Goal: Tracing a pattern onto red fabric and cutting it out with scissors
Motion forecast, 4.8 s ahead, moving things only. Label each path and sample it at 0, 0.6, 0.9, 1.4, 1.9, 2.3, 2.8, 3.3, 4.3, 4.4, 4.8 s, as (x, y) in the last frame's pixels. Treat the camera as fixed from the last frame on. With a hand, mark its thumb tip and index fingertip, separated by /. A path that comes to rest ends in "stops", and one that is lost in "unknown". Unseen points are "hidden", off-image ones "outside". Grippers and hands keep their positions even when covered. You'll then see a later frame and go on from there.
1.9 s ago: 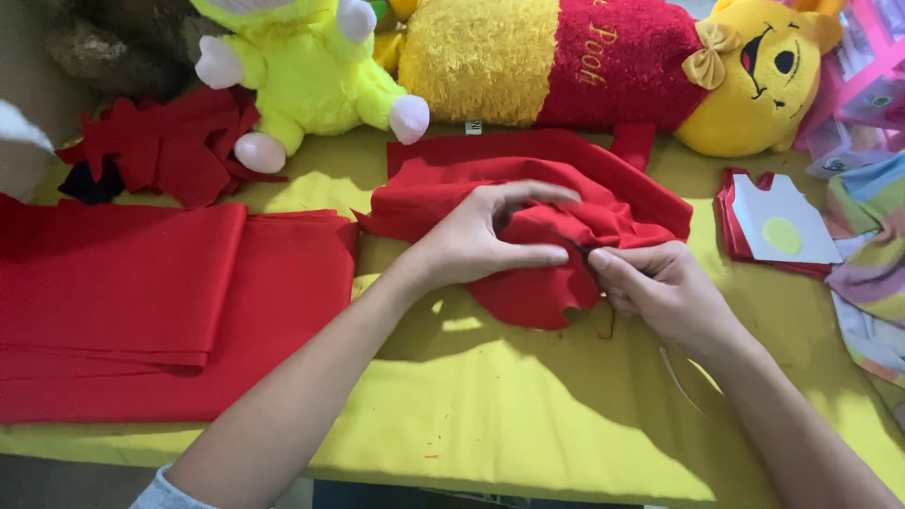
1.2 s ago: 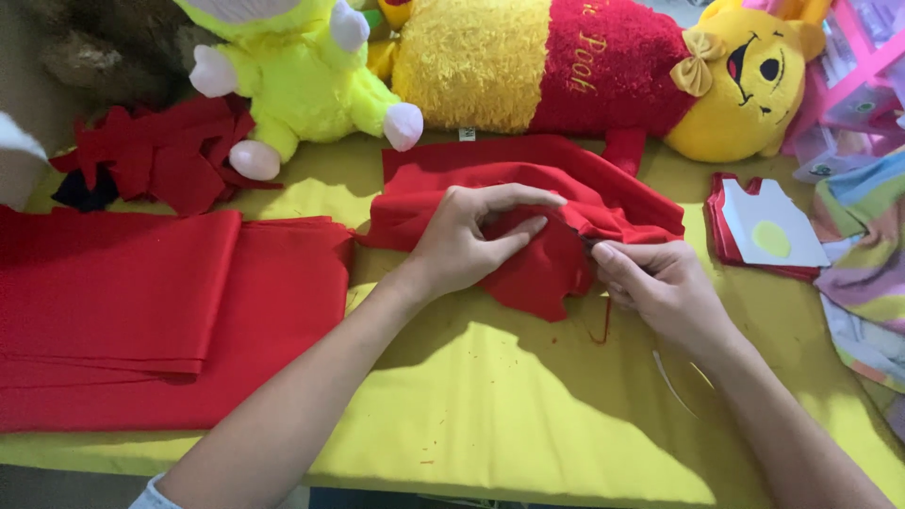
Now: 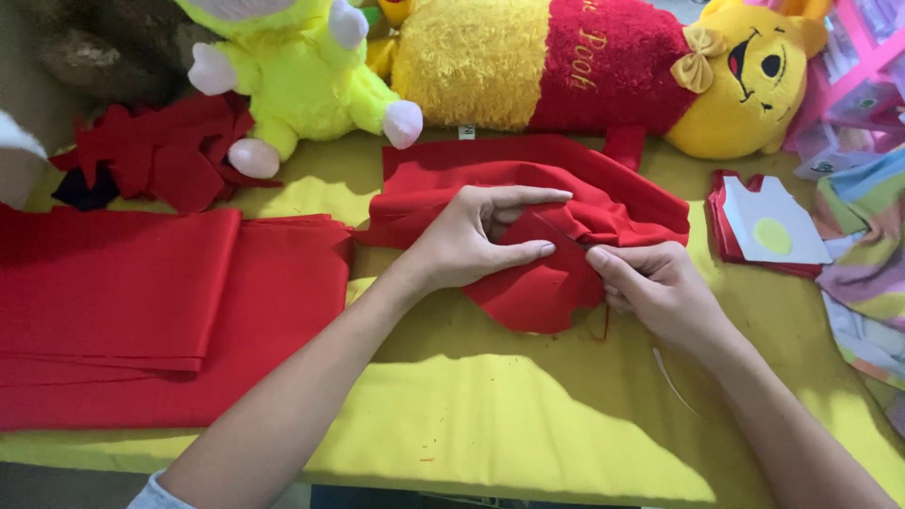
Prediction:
large red fabric sheet: (526, 177) (527, 175) (526, 179) (525, 182) (520, 182) (522, 183) (521, 184) (523, 185) (523, 187) (523, 186) (543, 187)
small red fabric cutout: (540, 280) (537, 277) (539, 287) (539, 291) (541, 292) (541, 293) (541, 297) (543, 301) (545, 303) (544, 304) (534, 258)
left hand: (550, 247)/(566, 193) (548, 246)/(566, 186) (555, 255)/(576, 194) (558, 258)/(581, 198) (558, 260)/(577, 200) (560, 263)/(584, 199) (562, 268)/(584, 201) (560, 272)/(582, 205) (564, 277)/(589, 202) (561, 275)/(585, 202) (544, 232)/(555, 146)
right hand: (600, 258)/(586, 281) (603, 253)/(594, 282) (598, 258)/(605, 298) (594, 258)/(608, 302) (584, 251)/(590, 294) (590, 258)/(600, 299) (592, 258)/(610, 305) (592, 257)/(607, 301) (592, 256)/(608, 302) (591, 257)/(603, 302) (616, 236)/(607, 273)

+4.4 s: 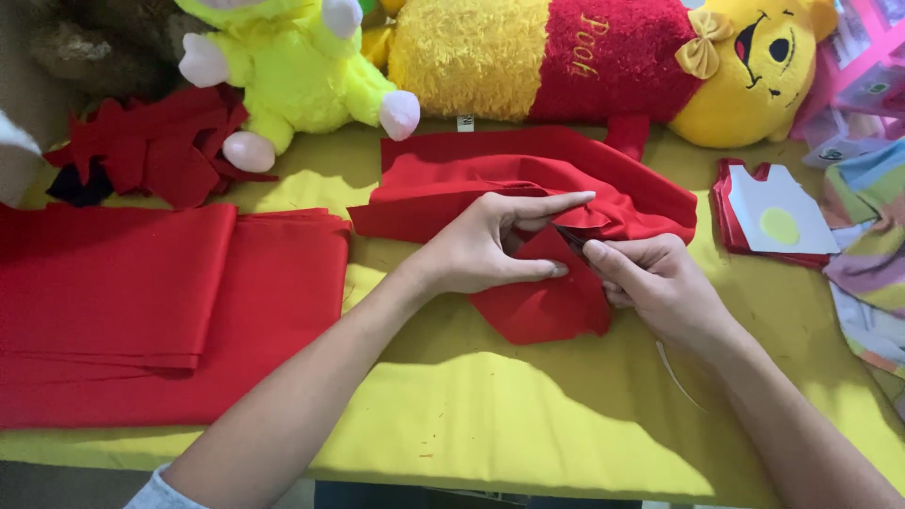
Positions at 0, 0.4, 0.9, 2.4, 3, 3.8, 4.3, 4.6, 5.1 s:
large red fabric sheet: (523, 177) (544, 178) (501, 217) stops
small red fabric cutout: (544, 297) (534, 250) (574, 217) (644, 246) (660, 249) (783, 210) (764, 204) (765, 207) (772, 210)
thread snips: (577, 242) (601, 234) (605, 312) (606, 276) stops
white paper pattern template: (779, 213) (779, 213) (779, 213) (802, 322) (813, 332) stops
yellow tailor's chalk: (779, 226) (779, 226) (779, 226) (817, 321) (809, 324) (799, 327) stops
left hand: (562, 268)/(587, 193) (544, 223)/(555, 135) (545, 201)/(558, 178) (758, 403)/(776, 315) (644, 238)/(631, 210) (758, 227)/(758, 189) (769, 248)/(744, 217) (771, 254)/(756, 203) (771, 256)/(753, 217)
right hand: (592, 249)/(605, 295) (618, 227)/(609, 265) (643, 253)/(609, 226) (780, 322)/(813, 295) (692, 240)/(702, 242) (812, 185)/(821, 186) (788, 195)/(791, 185) (795, 198)/(788, 188) (810, 200)/(794, 186)

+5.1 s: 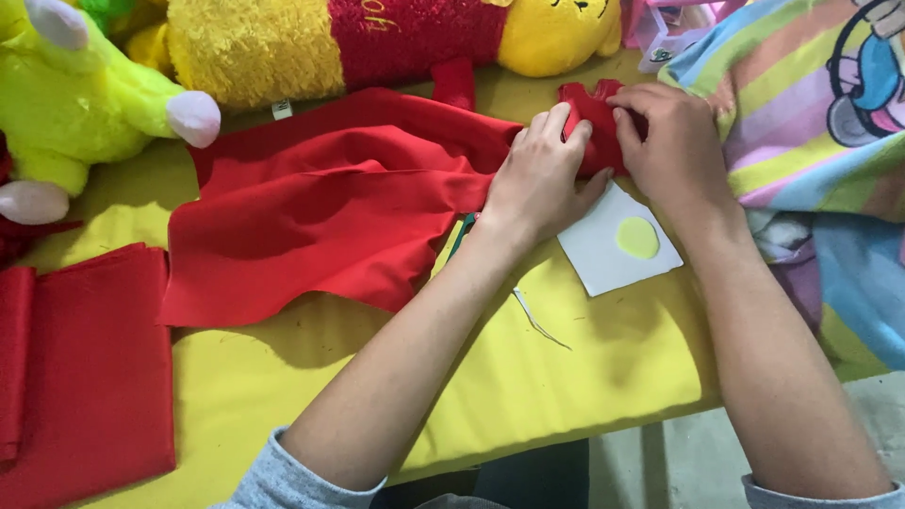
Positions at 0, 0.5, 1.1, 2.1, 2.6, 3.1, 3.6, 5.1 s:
large red fabric sheet: (337, 201) (337, 201) (337, 201) (337, 201) (337, 201) (303, 200) (341, 218) (313, 222)
white paper pattern template: (618, 242) (618, 242) (618, 242) (618, 242) (618, 242) (618, 242) (602, 237) (497, 228)
left hand: (607, 174)/(584, 139) (611, 176)/(585, 113) (613, 180)/(582, 99) (614, 183)/(579, 99) (587, 133)/(589, 108) (399, 280)/(392, 211) (585, 246)/(553, 212) (381, 167)/(386, 167)
right hand: (622, 109)/(607, 99) (618, 108)/(605, 92) (597, 94)/(597, 96) (589, 96)/(588, 113) (604, 121)/(602, 119) (405, 244)/(418, 200) (576, 227)/(634, 220) (459, 162)/(467, 195)

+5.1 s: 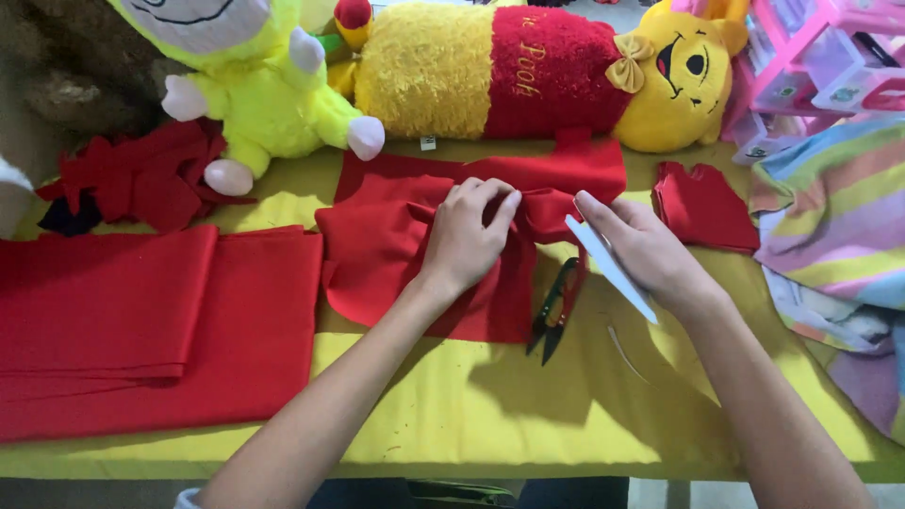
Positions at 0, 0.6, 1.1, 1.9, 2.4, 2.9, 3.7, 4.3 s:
large red fabric sheet: (438, 233) (455, 233) (457, 229) (452, 230) (449, 238) (449, 238) (490, 263) (496, 268)
thread snips: (556, 307) (556, 307) (556, 307) (612, 323) (720, 183) (718, 191) (694, 217) (694, 217)
white paper pattern template: (611, 266) (691, 333) stops
left hand: (519, 198)/(516, 199) (516, 299)/(512, 229) (514, 295)/(519, 244) (546, 257)/(524, 248) (700, 234)/(710, 184) (697, 247)/(709, 204) (460, 306)/(435, 239) (456, 324)/(455, 254)
right hand: (584, 206)/(578, 235) (641, 248)/(667, 257) (585, 141)/(576, 144) (634, 340)/(629, 327) (717, 192)/(726, 199) (714, 197)/(719, 203) (568, 281)/(589, 274) (562, 334)/(564, 314)

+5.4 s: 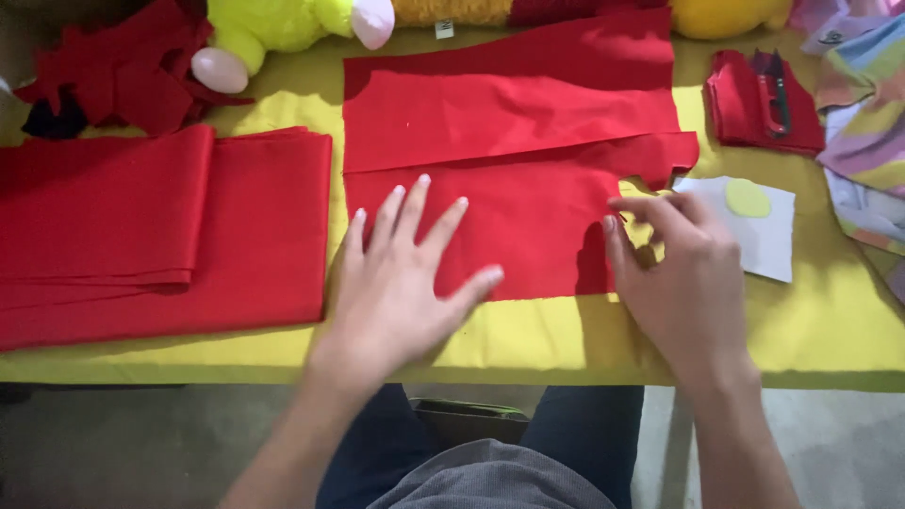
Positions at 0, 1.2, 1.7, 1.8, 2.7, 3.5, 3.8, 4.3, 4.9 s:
large red fabric sheet: (506, 163) (501, 153) (517, 144) (510, 138) stops
white paper pattern template: (747, 226) (747, 226) (747, 226) (747, 226) (624, 186) (535, 197) (557, 206) (573, 236) (578, 238)
yellow tailor's chalk: (747, 198) (747, 198) (717, 198) (711, 198) (655, 198) (502, 224) (649, 131) (639, 157) (640, 156)
left hand: (501, 267)/(462, 197) (424, 143)/(396, 75) (411, 126)/(390, 67) (434, 120)/(442, 101) (536, 226)/(533, 133) (498, 275)/(528, 160) (554, 250)/(560, 171) (575, 300)/(586, 240) (570, 285)/(588, 231)
right hand: (609, 225)/(615, 205) (566, 155)/(591, 97) (659, 121)/(668, 116) (665, 147)/(685, 138) (623, 153)/(659, 128) (483, 248)/(502, 207) (610, 133)/(628, 143) (611, 153)/(639, 160) (616, 152)/(621, 165)

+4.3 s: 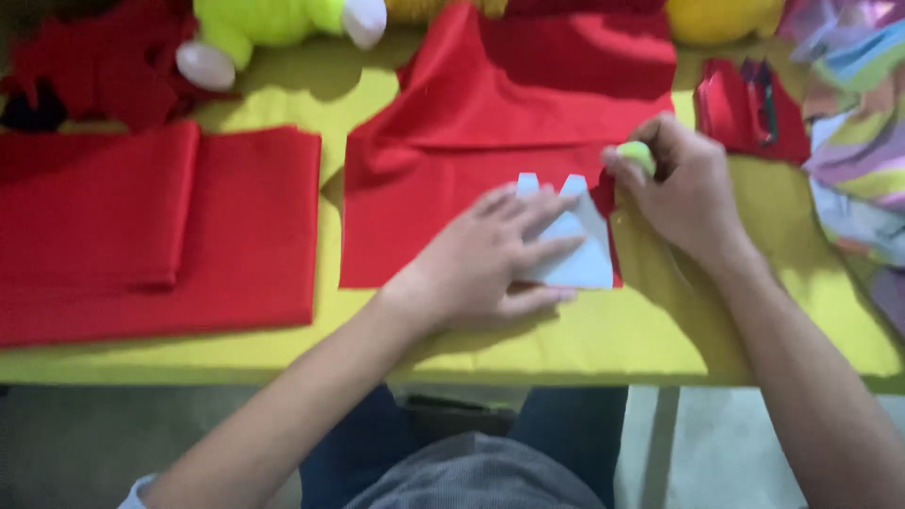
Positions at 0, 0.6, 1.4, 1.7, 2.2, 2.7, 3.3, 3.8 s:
white paper pattern template: (568, 238) (580, 260) (589, 204) (592, 230) (567, 246) (581, 235) (575, 245) (542, 234)
yellow tailor's chalk: (635, 158) (636, 159) (638, 159) (635, 159) (633, 186) (633, 185) (644, 181) (608, 196)
left hand: (568, 300)/(581, 241) (564, 286)/(583, 231) (566, 272)/(583, 223) (564, 277)/(586, 238) (558, 274)/(582, 236) (576, 284)/(592, 231) (571, 272)/(586, 232) (532, 266)/(556, 220)
right hand: (607, 154)/(635, 161) (613, 153)/(617, 166) (611, 150)/(627, 166) (614, 156)/(620, 164) (618, 183)/(635, 173) (620, 181)/(619, 173) (634, 175)/(643, 166) (596, 200)/(603, 186)

